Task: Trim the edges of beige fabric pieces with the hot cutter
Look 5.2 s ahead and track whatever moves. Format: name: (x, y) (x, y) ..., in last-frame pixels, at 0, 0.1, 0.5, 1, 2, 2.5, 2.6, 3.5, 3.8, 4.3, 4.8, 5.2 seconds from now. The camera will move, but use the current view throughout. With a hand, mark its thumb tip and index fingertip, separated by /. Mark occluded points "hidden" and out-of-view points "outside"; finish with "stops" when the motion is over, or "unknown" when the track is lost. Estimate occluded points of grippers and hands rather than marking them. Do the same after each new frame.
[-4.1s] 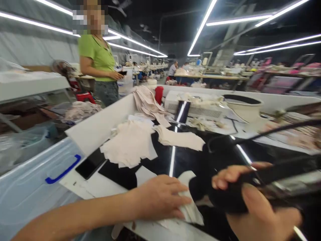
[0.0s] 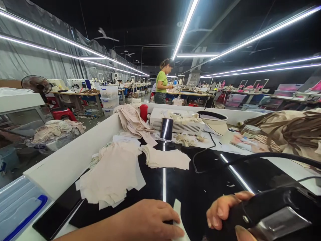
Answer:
black handheld hot cutter: hidden hidden (277, 222) (270, 223) (266, 224) (273, 220) (275, 220) (262, 215) (266, 222) (270, 223) (249, 210) (243, 204)
beige fabric piece: (178, 224) (177, 240) outside outside outside outside outside outside outside outside outside outside
left hand: outside/(182, 236) outside/(184, 239) outside/(184, 240) outside/(185, 240) outside outside outside outside outside outside stops

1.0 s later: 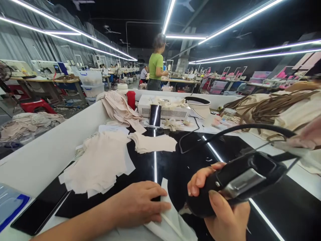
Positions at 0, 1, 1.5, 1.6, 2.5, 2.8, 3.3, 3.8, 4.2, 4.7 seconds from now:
black handheld hot cutter: (236, 183) (232, 184) (238, 181) (240, 180) (231, 178) (233, 183) (236, 184) (221, 176) (217, 172) (212, 165)
beige fabric piece: (168, 218) (166, 211) (169, 217) stops
left hand: (164, 221)/(170, 207) (166, 223)/(172, 208) (166, 228)/(171, 210) (165, 228)/(172, 211) (165, 228)/(172, 213) (165, 227)/(171, 212) (166, 230)/(175, 212) stops
right hand: (209, 183)/(213, 169) (210, 186)/(213, 169) (210, 186)/(216, 169) (209, 186)/(215, 169) (207, 181)/(216, 165) (208, 186)/(217, 170) (206, 185)/(215, 168) (200, 175)/(211, 162) (193, 169)/(206, 160) (188, 165)/(200, 155)

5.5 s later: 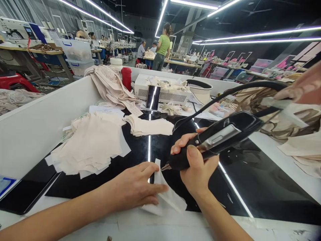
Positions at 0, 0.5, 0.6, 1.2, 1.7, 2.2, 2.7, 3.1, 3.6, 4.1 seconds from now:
black handheld hot cutter: (216, 140) (260, 151) (270, 155) (292, 143) stops
beige fabric piece: (163, 193) (159, 189) (160, 190) (163, 189) (159, 188) (151, 160) (152, 115) (149, 126) (153, 126) (153, 126)
left hand: (158, 205)/(168, 188) (153, 183)/(159, 178) (154, 177)/(159, 177) (169, 181)/(165, 185) (169, 178)/(169, 164) (151, 151)/(141, 151) (139, 115)/(141, 117) (130, 130)/(137, 131) (146, 127)/(146, 121) (143, 129)/(141, 120)
right hand: (185, 142)/(197, 133) (215, 152)/(227, 139) (221, 157)/(233, 144) (240, 194)/(255, 194) (161, 180)/(158, 186) (160, 154)/(156, 158) (169, 122)/(161, 119) (167, 133)/(156, 129) (169, 136)/(156, 128) (167, 143)/(153, 137)

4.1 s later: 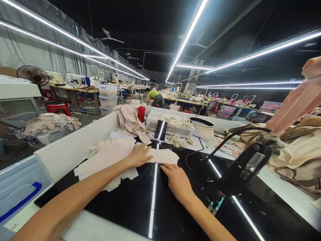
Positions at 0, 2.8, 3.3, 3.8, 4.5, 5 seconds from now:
black handheld hot cutter: (246, 169) (246, 169) (246, 169) (246, 169) (246, 169) (239, 169)
beige fabric piece: hidden hidden (169, 208) (157, 174) (147, 201) (148, 207)

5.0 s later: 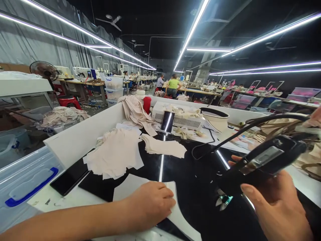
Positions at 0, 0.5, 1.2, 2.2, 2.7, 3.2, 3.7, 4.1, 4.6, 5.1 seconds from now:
black handheld hot cutter: (261, 164) (240, 156) (207, 147) (208, 149) (207, 149) (208, 148) (207, 149) (204, 149) (202, 149) (206, 149)
beige fabric piece: (153, 196) (153, 201) (151, 203) stops
right hand: (234, 176)/(247, 162) (219, 156)/(229, 148) (198, 149)/(201, 141) (198, 155)/(201, 145) (196, 155)/(200, 145) (198, 153)/(202, 144) (195, 154)/(200, 145) (192, 154)/(199, 144) (191, 155)/(197, 145) (193, 154)/(200, 144)

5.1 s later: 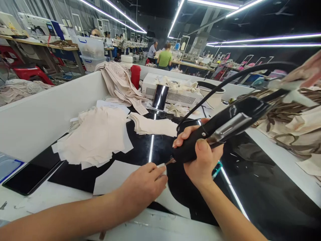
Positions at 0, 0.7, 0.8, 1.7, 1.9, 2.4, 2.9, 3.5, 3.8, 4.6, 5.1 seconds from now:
black handheld hot cutter: (220, 131) (286, 172) (288, 171) (284, 168) (283, 167) (294, 167) (279, 166) (287, 172) (286, 175) (255, 177) (237, 160)
beige fabric piece: (138, 184) (132, 173) (132, 173) (132, 171) (132, 171) (131, 171) (131, 171) (132, 171) (133, 172) stops
left hand: (162, 178)/(161, 182) (175, 199)/(175, 197) (176, 202)/(176, 197) (169, 197)/(173, 188) (168, 197)/(173, 188) (166, 198)/(172, 187) (168, 198)/(173, 187) (170, 195)/(174, 187) (171, 201)/(173, 194) (165, 188)/(163, 187) (166, 186)/(163, 187)
right hand: (196, 137)/(203, 122) (248, 178)/(249, 154) (243, 176)/(246, 153) (238, 175)/(243, 153) (239, 176)/(243, 152) (245, 174)/(246, 152) (231, 168)/(240, 152) (237, 176)/(244, 156) (241, 177)/(247, 156) (241, 174)/(248, 155) (216, 158)/(227, 143)

